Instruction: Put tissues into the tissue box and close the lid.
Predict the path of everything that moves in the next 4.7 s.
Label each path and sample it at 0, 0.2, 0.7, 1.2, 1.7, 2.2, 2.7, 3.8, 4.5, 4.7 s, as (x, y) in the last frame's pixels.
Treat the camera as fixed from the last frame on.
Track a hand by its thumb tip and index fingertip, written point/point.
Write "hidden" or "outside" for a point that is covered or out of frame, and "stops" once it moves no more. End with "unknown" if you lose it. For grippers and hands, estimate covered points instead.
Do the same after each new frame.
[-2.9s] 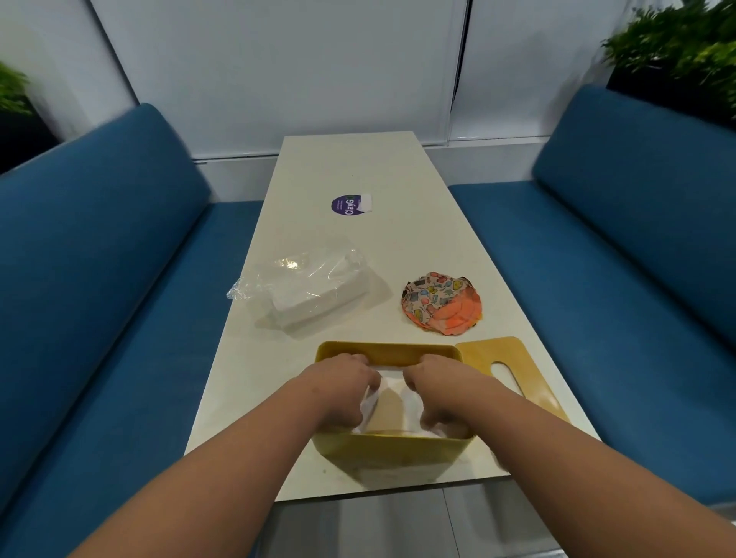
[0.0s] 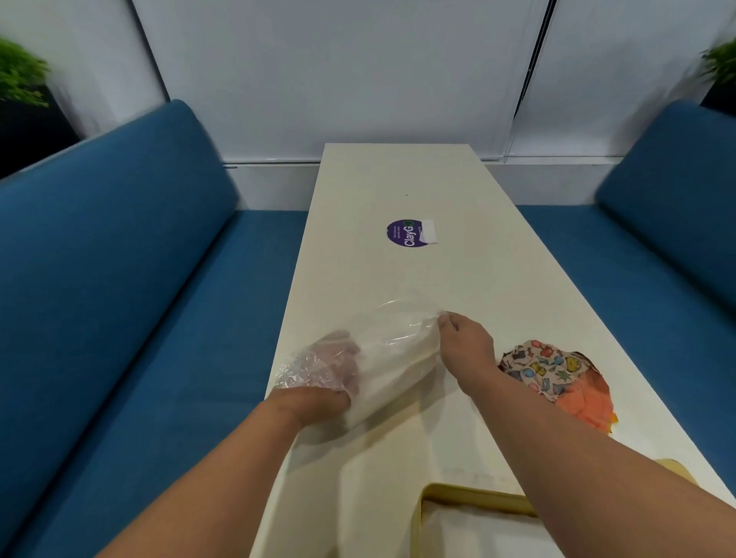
white tissue stack: (385, 370) (382, 371) (371, 373) (380, 371) (384, 368) (343, 389) (325, 395) (231, 397) (536, 473) (590, 551)
clear plastic bag: (374, 354) (370, 355) (364, 361) (371, 357) (377, 354) (379, 361) (382, 369) stops
left hand: (340, 392)/(329, 410) (337, 384)/(335, 394) (311, 382)/(309, 390) (348, 367)/(335, 380) (355, 359)/(341, 377) (310, 381)/(293, 393) (299, 398)/(286, 397) (183, 382)/(173, 376) (466, 454)/(438, 437) (499, 507)/(465, 489)
right hand: (448, 313)/(435, 317) (444, 313)/(431, 321) (437, 315)/(436, 311) (440, 320)/(432, 322) (446, 319)/(437, 320) (451, 319)/(443, 319) (387, 347)/(384, 311) (385, 390)/(389, 349) (711, 396)/(579, 413) outside/(631, 483)

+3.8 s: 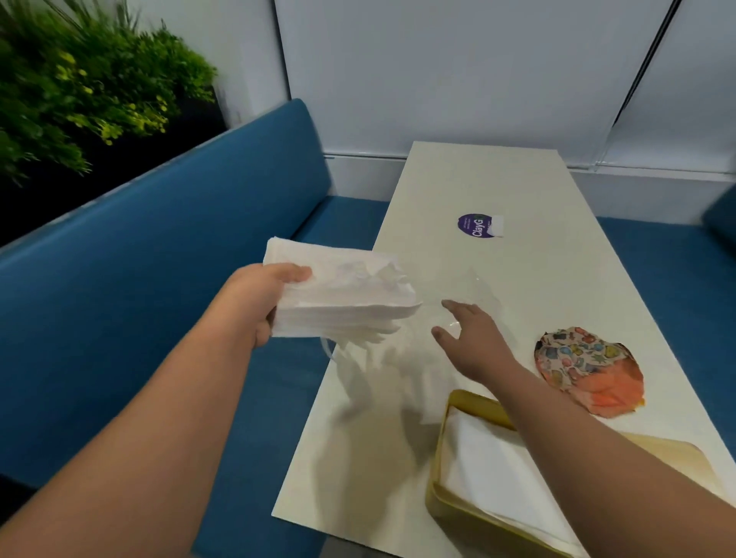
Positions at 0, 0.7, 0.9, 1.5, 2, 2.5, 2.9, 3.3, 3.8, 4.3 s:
white tissue stack: (339, 290) (723, 455) outside outside outside outside outside outside outside outside
left hand: (315, 274)/(305, 276) (480, 330)/(465, 332) (498, 376)/(479, 371) (495, 424)/(468, 422) (479, 436)/(463, 418) (502, 448)/(493, 408) (501, 461)/(494, 421) (482, 423)/(476, 431) (528, 468)/(517, 445) (544, 500)/(532, 462)
right hand: (435, 326)/(443, 300) (683, 341)/(577, 346) (718, 379)/(609, 399) (618, 474)/(621, 486) (598, 478)/(590, 477) (579, 477)/(581, 428) (557, 511)/(557, 440) (577, 483)/(579, 482) (556, 480)/(551, 460) (562, 478)/(557, 462)

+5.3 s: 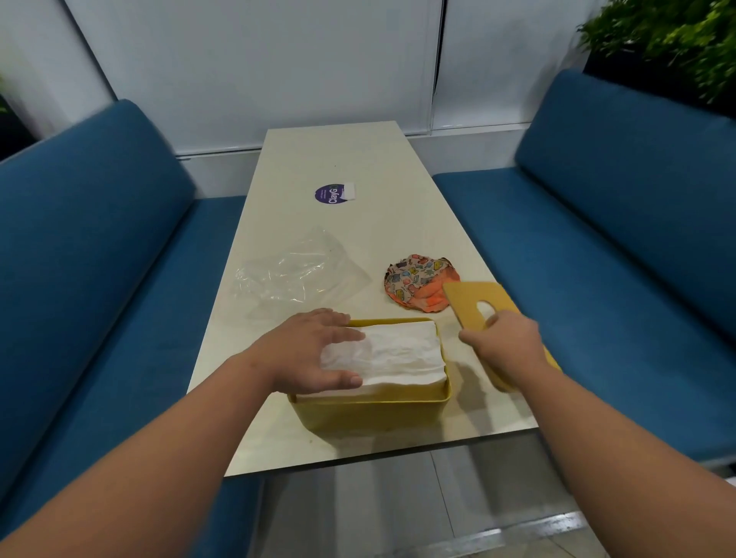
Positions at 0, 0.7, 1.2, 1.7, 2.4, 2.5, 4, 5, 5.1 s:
wooden slotted lid: (492, 324) (369, 315) (365, 354) (366, 362) (371, 359) (370, 360) (371, 367) stops
left hand: (362, 377)/(364, 331) (301, 299)/(307, 294) (328, 328)/(298, 318) (332, 339)/(298, 333) (331, 341)/(301, 328) (331, 343)/(300, 332) (359, 334)/(356, 336) (358, 338)/(353, 344) (355, 332)/(351, 341)
right hand: (463, 332)/(487, 339) (387, 303)/(396, 254) (386, 335)/(391, 302) (385, 343)/(392, 312) (385, 341)/(390, 308) (385, 341)/(389, 306) (373, 352)/(391, 355) (378, 338)/(392, 347) (377, 333)/(386, 340)

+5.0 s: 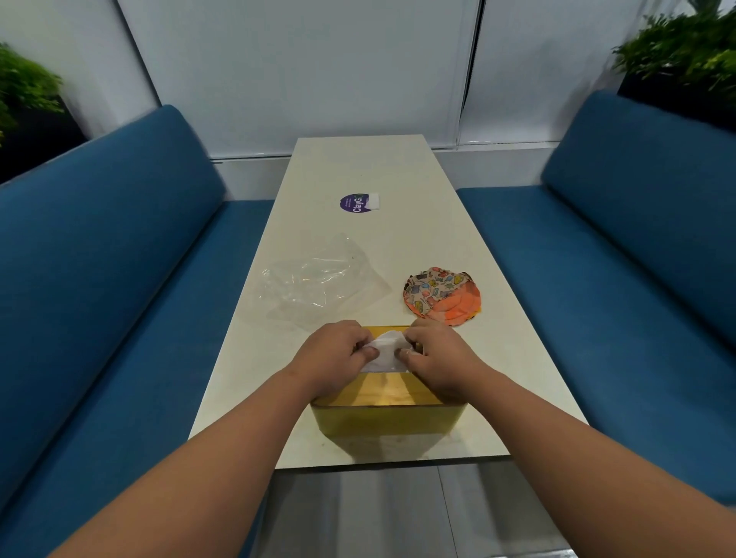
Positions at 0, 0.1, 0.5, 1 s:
left hand: (376, 346)/(370, 351) (374, 340)/(370, 348) (370, 343)/(371, 347) (364, 333)/(366, 343)
right hand: (396, 348)/(409, 358) (395, 343)/(403, 350) (403, 342)/(402, 346) (400, 335)/(399, 345)

